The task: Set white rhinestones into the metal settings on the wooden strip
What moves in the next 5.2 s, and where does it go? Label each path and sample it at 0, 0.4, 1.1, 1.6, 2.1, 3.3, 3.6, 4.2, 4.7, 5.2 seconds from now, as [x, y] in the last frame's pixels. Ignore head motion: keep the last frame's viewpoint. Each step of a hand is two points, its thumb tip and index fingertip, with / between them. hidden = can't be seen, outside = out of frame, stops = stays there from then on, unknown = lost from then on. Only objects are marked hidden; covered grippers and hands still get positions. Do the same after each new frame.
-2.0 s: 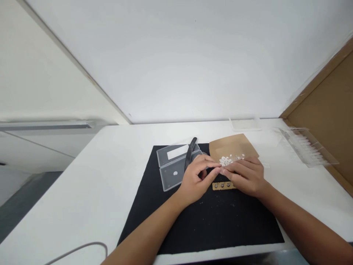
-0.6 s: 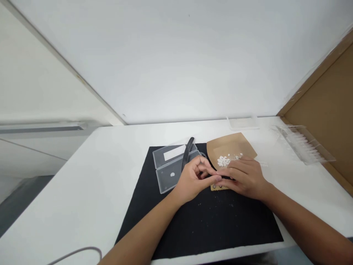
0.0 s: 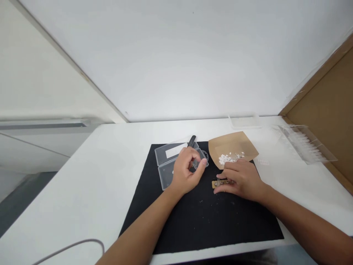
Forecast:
small clear nail tip: hidden hidden hidden hidden hidden hidden hidden [208, 159] [217, 168] [218, 168]
left hand: [204, 160]/[200, 165] [209, 166]/[205, 170] [208, 164]/[205, 168] [206, 163]/[204, 164] [192, 154]/[182, 146] [196, 167]/[196, 169] [196, 158]/[196, 160] [207, 162]/[205, 155] [217, 171]/[218, 167] [218, 169]/[218, 168]
right hand: [214, 192]/[220, 177] [213, 191]/[217, 177] [212, 190]/[220, 181] [215, 185]/[219, 184] [214, 184]/[222, 184] [217, 182]/[219, 181] [219, 180]/[220, 179] [219, 174]/[217, 169] stops

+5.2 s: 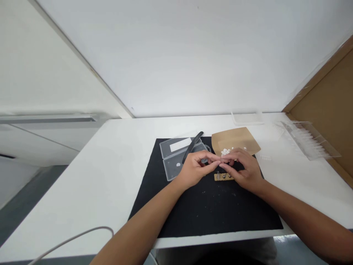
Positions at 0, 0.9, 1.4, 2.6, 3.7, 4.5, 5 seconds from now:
left hand: [220, 162]/[220, 160] [221, 165]/[224, 160] [220, 163]/[222, 159] [222, 162]/[222, 159] [223, 164]/[222, 160] [224, 170]/[225, 165] [224, 170]/[223, 167]

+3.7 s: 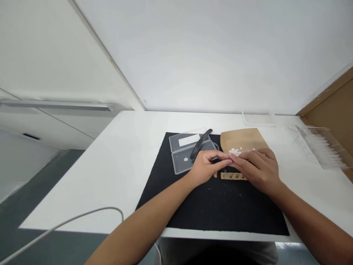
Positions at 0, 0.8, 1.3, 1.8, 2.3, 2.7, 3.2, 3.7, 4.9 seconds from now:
left hand: [233, 162]/[232, 158] [234, 168]/[234, 163] [234, 168]/[232, 166] [234, 167]/[231, 167] [234, 167]/[234, 159] [234, 166]/[233, 158] [235, 166]/[236, 161] [235, 164]/[236, 162] [207, 147]/[212, 144]
right hand: [235, 162]/[229, 155] [233, 166]/[233, 161] [232, 166]/[234, 162] [232, 167]/[236, 162] [233, 167]/[236, 161] [234, 166]/[237, 161] [234, 166]/[237, 160] [234, 165]/[240, 165] [244, 162]/[242, 153]

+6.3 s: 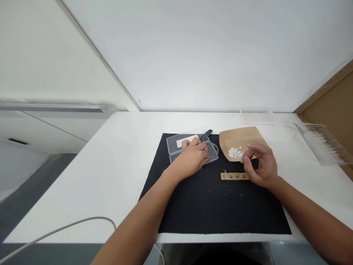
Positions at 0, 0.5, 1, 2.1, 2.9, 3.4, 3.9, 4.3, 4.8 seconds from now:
small clear nail tip: hidden hidden [233, 162] [234, 166] [234, 165] [235, 161] [231, 164] [232, 165] [243, 148]
left hand: [208, 157]/[204, 162] [220, 151]/[220, 152] [234, 161]/[231, 161] [235, 171]/[232, 166] [234, 167]/[230, 166] [230, 165]/[232, 162] [231, 165]/[232, 167] [231, 165]/[233, 167] [202, 144]/[197, 141]
right hand: [243, 160]/[247, 145] [237, 160]/[237, 155] [230, 165]/[232, 157] [234, 169]/[231, 161] [235, 166]/[234, 162] [237, 162]/[239, 164] [233, 165]/[234, 164] [234, 165]/[235, 165] [245, 148]/[243, 148]

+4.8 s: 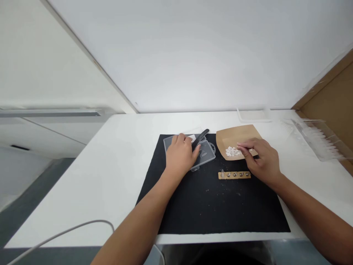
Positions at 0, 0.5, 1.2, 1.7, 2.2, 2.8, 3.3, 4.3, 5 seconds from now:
black curved nail file: [196, 141] [198, 140] [224, 150] [227, 149] [228, 149] [228, 152] [229, 152] [227, 148] [227, 147]
small clear nail tip: [238, 146] [245, 140] [241, 143] [239, 143] [238, 143] [236, 147] [237, 145] [233, 143] [232, 144]
left hand: [199, 144]/[193, 142] [197, 144]/[193, 141] [223, 152]/[224, 149] [227, 155]/[225, 169] [225, 155]/[230, 156] [226, 157]/[231, 155] [226, 158]/[231, 155] [224, 155]/[229, 155] [225, 154]/[228, 158]
right hand: [241, 147]/[239, 147] [245, 141]/[245, 143] [242, 144]/[244, 146] [241, 144]/[243, 147] [240, 144]/[242, 147] [239, 148]/[244, 154] [238, 147]/[242, 153] [235, 146]/[238, 153] [234, 145]/[238, 152]

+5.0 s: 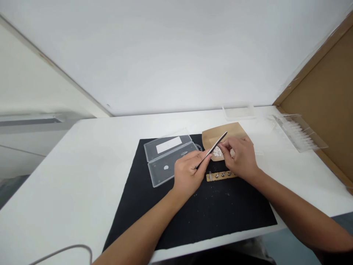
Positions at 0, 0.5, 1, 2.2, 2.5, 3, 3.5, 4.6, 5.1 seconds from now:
black curved nail file: [212, 149] [213, 148] [209, 141] [215, 150] [214, 151] [213, 150] [215, 150] [212, 151] [189, 143]
small clear nail tip: [218, 144] [217, 146] [220, 146] [226, 141] [222, 144] [220, 145] [226, 140] [220, 147] [224, 147]
left hand: [211, 156]/[215, 159] [210, 156]/[215, 156] [206, 155]/[207, 142] [210, 159]/[218, 152] [209, 159]/[218, 152] [209, 159]/[219, 151] [209, 160]/[219, 152] [209, 160]/[216, 152] [187, 147]/[189, 141]
right hand: [220, 145]/[225, 152] [219, 147]/[224, 153] [222, 146]/[224, 150] [227, 142]/[229, 146] [224, 144]/[227, 149] [223, 145]/[227, 150] [226, 143]/[229, 149] [222, 147]/[227, 153] [224, 147]/[229, 151]

